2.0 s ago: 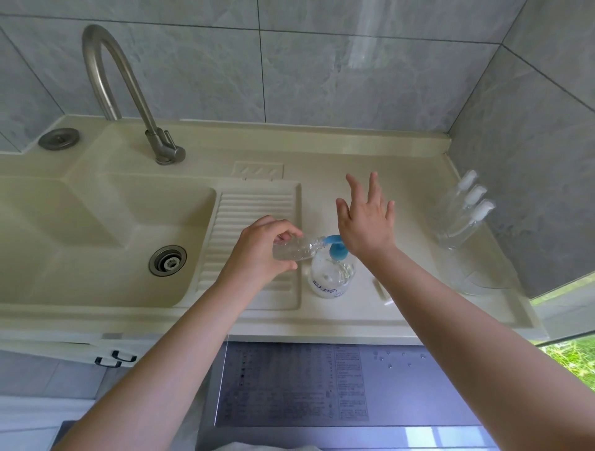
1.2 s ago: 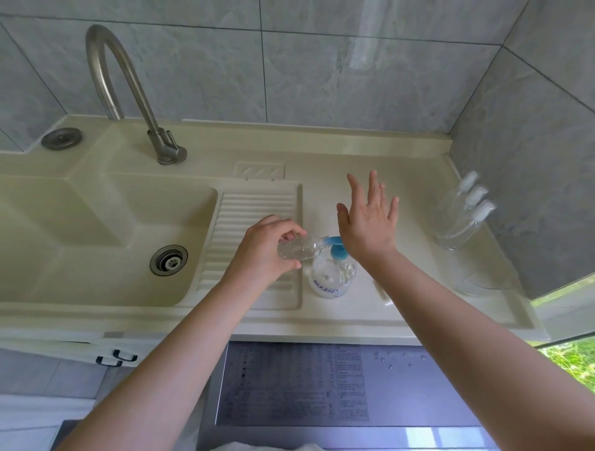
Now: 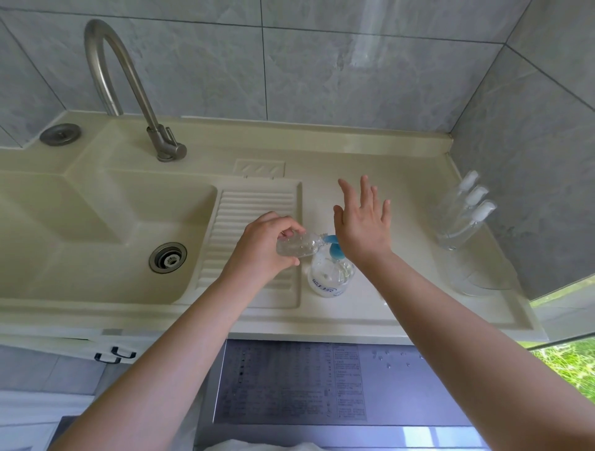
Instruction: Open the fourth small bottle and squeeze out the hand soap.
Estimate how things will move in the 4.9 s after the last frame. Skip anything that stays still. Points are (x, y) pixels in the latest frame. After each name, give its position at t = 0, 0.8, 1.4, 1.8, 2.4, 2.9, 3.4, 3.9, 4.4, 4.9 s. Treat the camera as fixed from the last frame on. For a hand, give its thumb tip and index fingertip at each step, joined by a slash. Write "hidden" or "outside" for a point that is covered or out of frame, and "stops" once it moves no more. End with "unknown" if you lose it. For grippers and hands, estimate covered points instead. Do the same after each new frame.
right hand: (342, 206)/(346, 179) (339, 204)/(344, 176) (338, 201)/(356, 169) (339, 200)/(357, 168) (340, 202)/(354, 171) (341, 205)/(351, 176) (344, 208)/(351, 183) (344, 213)/(352, 188) stops

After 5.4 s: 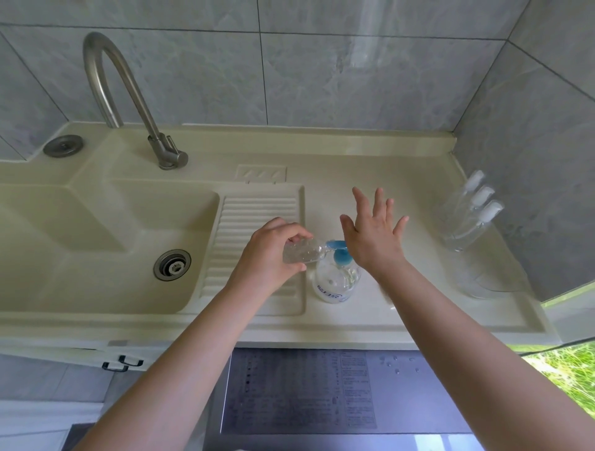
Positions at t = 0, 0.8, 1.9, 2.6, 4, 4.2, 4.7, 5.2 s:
right hand: (348, 214)/(358, 188) (347, 224)/(355, 201) (349, 225)/(356, 207) (350, 228)/(349, 214) (358, 233)/(350, 220) (355, 228)/(347, 219) stops

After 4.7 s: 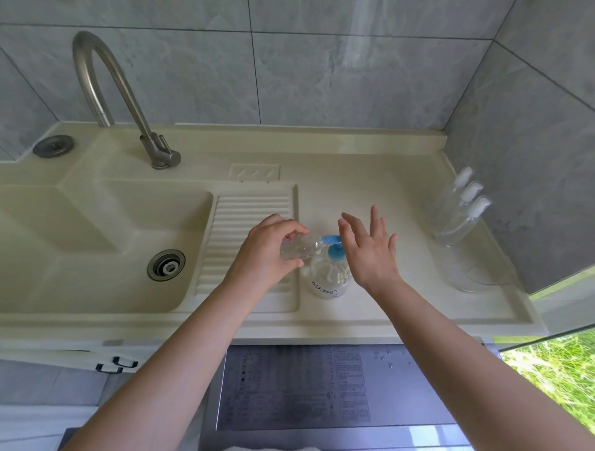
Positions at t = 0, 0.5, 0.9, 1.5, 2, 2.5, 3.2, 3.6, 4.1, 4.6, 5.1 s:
right hand: (343, 225)/(344, 214) (345, 226)/(341, 215) (347, 227)/(340, 215) (350, 234)/(343, 219) (340, 226)/(351, 208) (338, 219)/(361, 189) (345, 221)/(352, 197) (345, 223)/(349, 202) (344, 225)/(351, 202) (343, 221)/(342, 207) (342, 219)/(351, 200)

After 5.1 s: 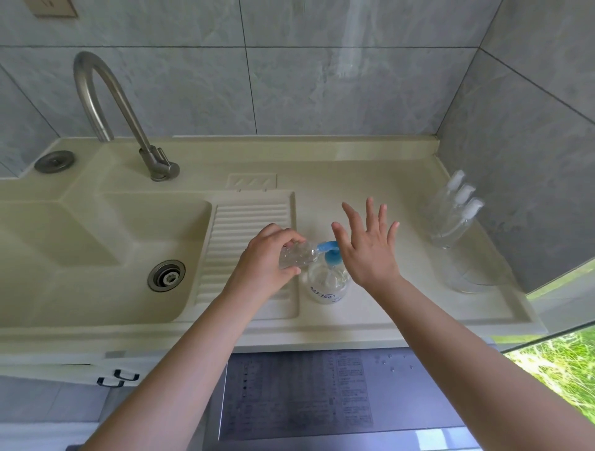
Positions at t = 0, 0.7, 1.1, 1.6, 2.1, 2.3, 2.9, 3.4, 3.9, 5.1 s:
right hand: (338, 225)/(346, 206) (341, 236)/(337, 213) (336, 227)/(338, 207) (336, 222)/(343, 200) (335, 215)/(341, 192) (335, 212)/(342, 188) (335, 211)/(340, 191) (335, 213)/(335, 191) (328, 211)/(329, 183) (337, 202)/(346, 174)

